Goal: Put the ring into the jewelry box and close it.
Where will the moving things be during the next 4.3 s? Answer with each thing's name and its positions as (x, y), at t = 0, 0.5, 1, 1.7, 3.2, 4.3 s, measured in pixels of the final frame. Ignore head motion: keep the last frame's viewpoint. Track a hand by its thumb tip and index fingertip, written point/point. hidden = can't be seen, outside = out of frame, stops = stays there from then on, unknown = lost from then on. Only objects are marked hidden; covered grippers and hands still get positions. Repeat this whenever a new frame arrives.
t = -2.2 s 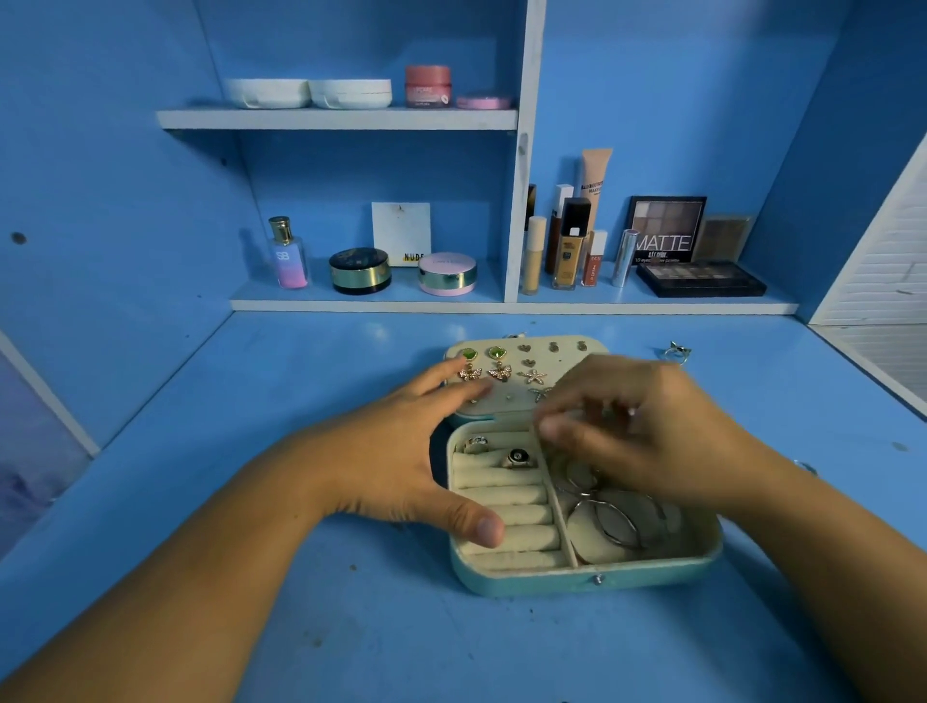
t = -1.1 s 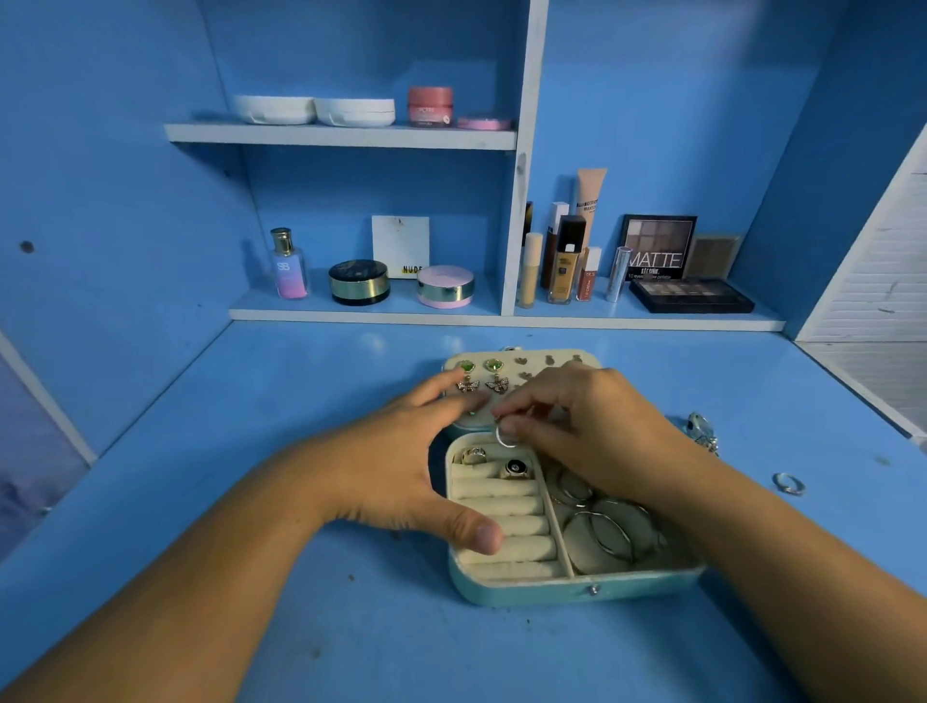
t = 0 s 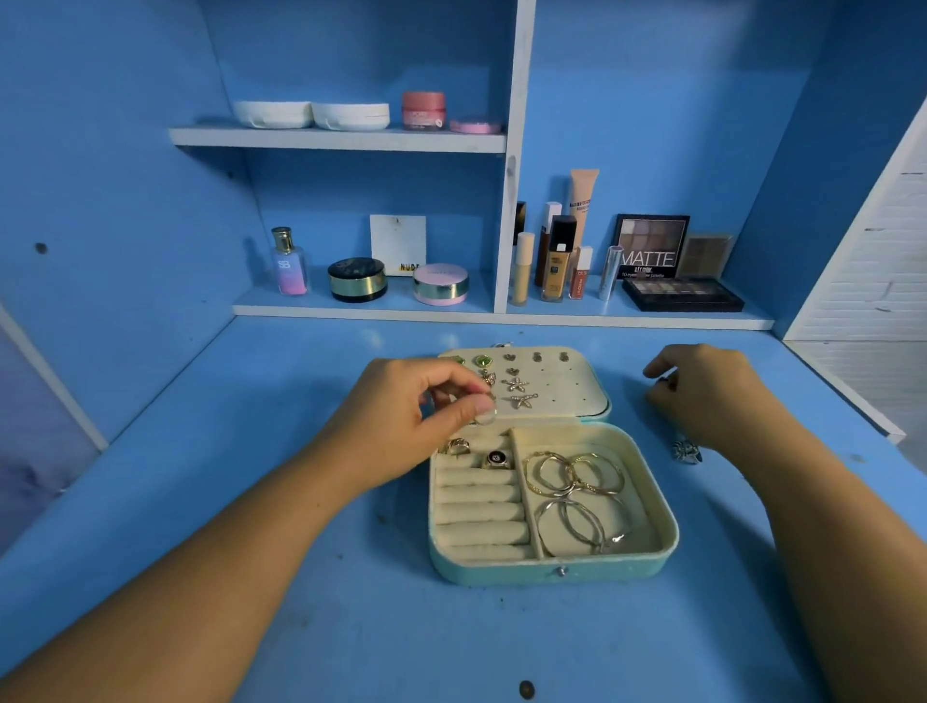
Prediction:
silver ring with ornament: (484, 413) (458, 467) (455, 478) (464, 481) (453, 476) (453, 476)
chunky silver ring with dark stones: hidden (552, 391) (494, 459) (499, 484) (502, 495) (502, 495)
left hand: (488, 406)/(491, 398) (460, 457)/(457, 450) (464, 476)/(462, 470) (455, 479)/(459, 473) (402, 486)/(398, 447) (694, 456)/(704, 440)
right hand: (652, 384)/(647, 373) (553, 399)/(534, 375) (499, 458)/(476, 441) (506, 492)/(476, 468) (735, 457)/(718, 429) (767, 446)/(757, 443)

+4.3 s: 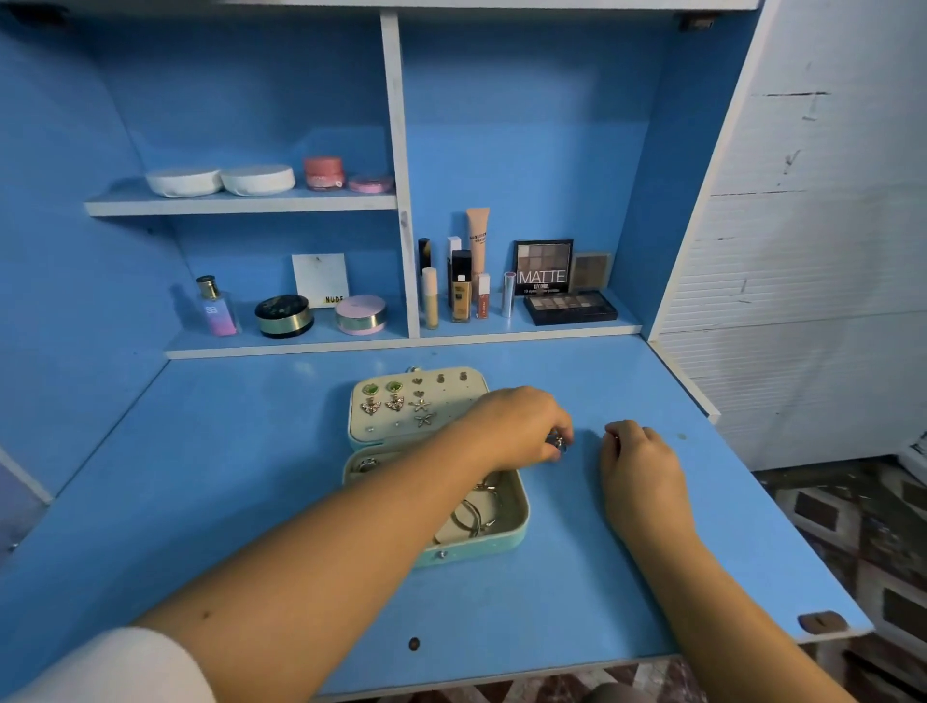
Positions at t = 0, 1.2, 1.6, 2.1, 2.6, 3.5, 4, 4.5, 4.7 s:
silver flower ring: (556, 439) (357, 528) stops
left hand: (558, 450)/(569, 436) (376, 505)/(371, 518) (384, 499)/(367, 518) (373, 496)/(359, 467) (324, 511)/(324, 476) (325, 479)/(329, 466) (357, 416)/(354, 404) (359, 434)/(342, 400) (354, 450)/(342, 404)
right hand: (613, 436)/(612, 433) (436, 497)/(428, 482) (435, 498)/(429, 484) (424, 506)/(415, 493) (394, 534)/(383, 529) (443, 459)/(434, 440) (476, 404)/(461, 409) (501, 416)/(490, 385) (504, 442)/(498, 397)

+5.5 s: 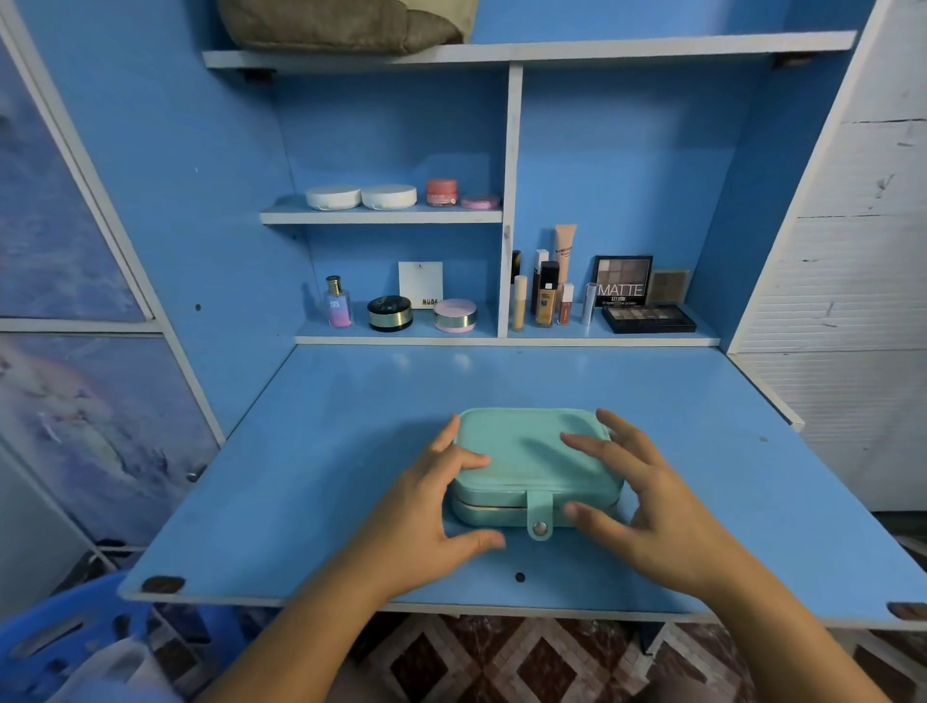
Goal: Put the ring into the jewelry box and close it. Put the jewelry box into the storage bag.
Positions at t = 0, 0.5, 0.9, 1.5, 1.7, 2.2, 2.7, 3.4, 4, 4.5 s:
mint green jewelry box: (536, 467) (530, 469) (531, 468) (526, 443) stops
beige "Delicious" tote bag: (348, 23) (348, 23) (348, 23) (348, 23) (348, 23) outside outside (488, 111) (512, 301) (513, 309)
left hand: (504, 544)/(495, 471) (502, 523)/(490, 474) (499, 520)/(491, 455) (489, 473)/(481, 401) (434, 328)/(431, 277) (305, 18)/outside (328, 27)/outside (465, 271)/(386, 187) (475, 375)/(430, 306) (468, 300)/(443, 179)
right hand: (571, 516)/(561, 440) (539, 523)/(540, 458) (544, 518)/(547, 463) (524, 462)/(515, 400) (490, 309)/(482, 270) (429, 15)/outside (423, 35)/outside (565, 250)/(671, 111) (566, 382)/(613, 299) (564, 266)/(585, 166)

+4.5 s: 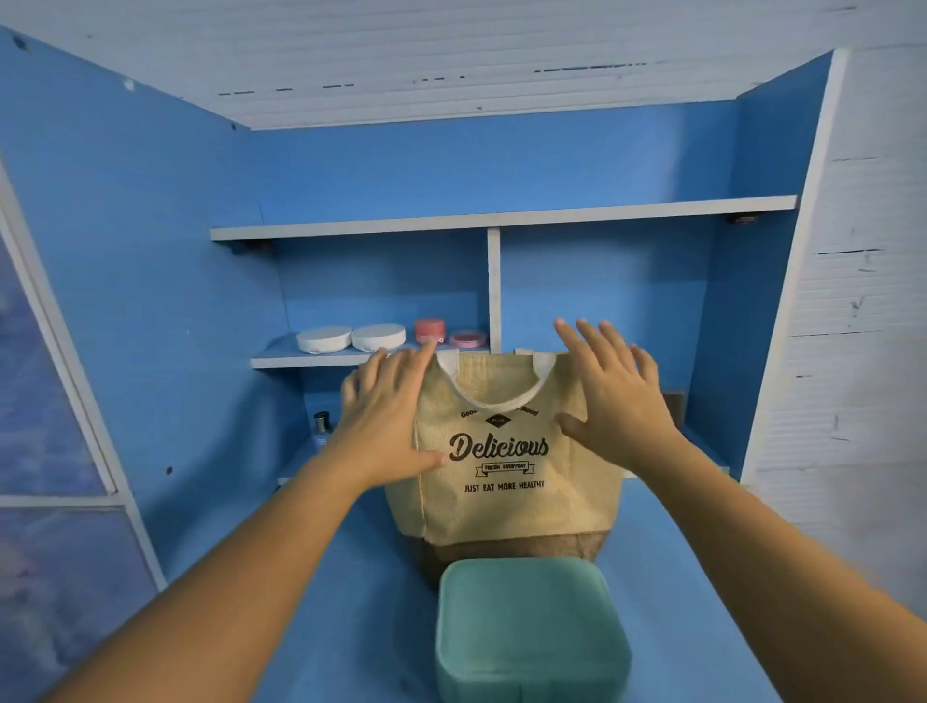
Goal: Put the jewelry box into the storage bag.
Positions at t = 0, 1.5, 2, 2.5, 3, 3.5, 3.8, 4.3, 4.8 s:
mint green jewelry box: (532, 632) (530, 649) outside outside (640, 615) (606, 627) (575, 592) (535, 600) (507, 594)
beige "Delicious" tote bag: (503, 461) (502, 497) (489, 500) (509, 527) (512, 579) (578, 589) (579, 588) (542, 579) (526, 580)
left hand: (455, 450)/(426, 333) (422, 509)/(434, 418) (423, 523)/(427, 414) (452, 579)/(468, 446) (457, 510)/(510, 453) (448, 538)/(499, 448) (458, 531)/(515, 443) (464, 530)/(520, 467) (441, 545)/(489, 485)
right hand: (554, 410)/(564, 318) outside/(565, 568) outside/(616, 643) outside outside/(699, 558) outside/(661, 570) (538, 662)/(605, 555) (550, 643)/(575, 565) (551, 667)/(547, 618)

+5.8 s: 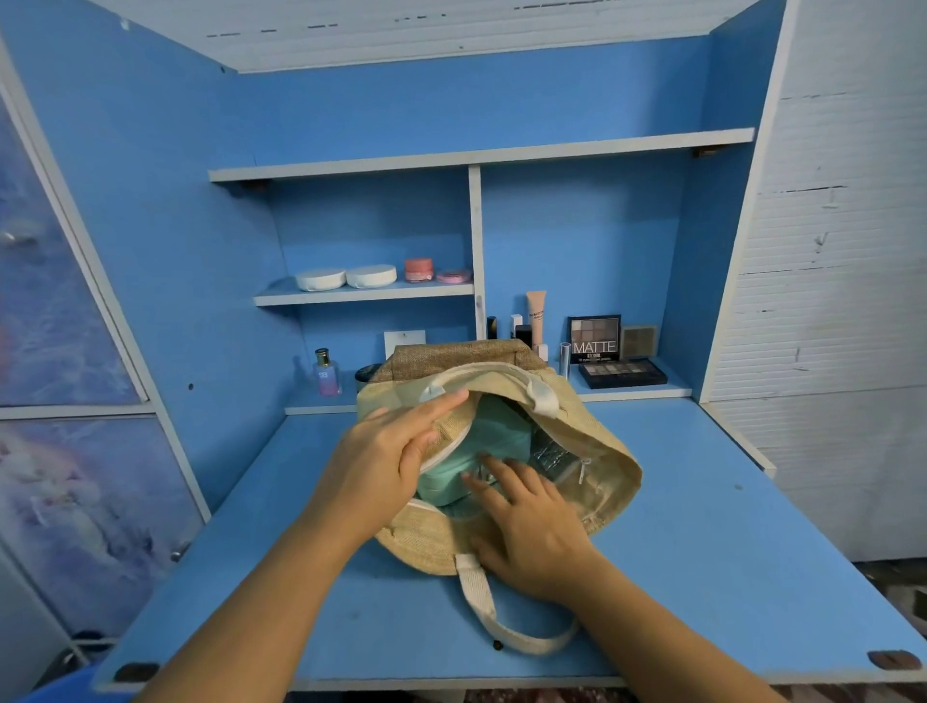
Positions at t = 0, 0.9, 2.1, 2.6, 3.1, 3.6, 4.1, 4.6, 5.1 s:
mint green jewelry box: (475, 452) (457, 466) (457, 466) (457, 466) (457, 466) hidden hidden hidden hidden
beige "Delicious" tote bag: (492, 452) (476, 446) (447, 437) (452, 439) (466, 435) (486, 447) (494, 449) (564, 375) (579, 371)
left hand: (434, 431)/(462, 382) (396, 433)/(430, 394) (513, 509)/(506, 512) (552, 495)/(554, 502) (473, 481)/(474, 491) (345, 517)/(342, 521) (331, 539)/(376, 459) (440, 350)/(426, 315) (482, 339)/(455, 283)
right hand: (472, 544)/(468, 477) (596, 484)/(586, 444) (566, 453)/(551, 461) (576, 441)/(565, 436) (612, 440)/(597, 442) (636, 459)/(626, 474) (635, 527)/(607, 470) (690, 317)/(705, 302) (644, 336)/(684, 297)

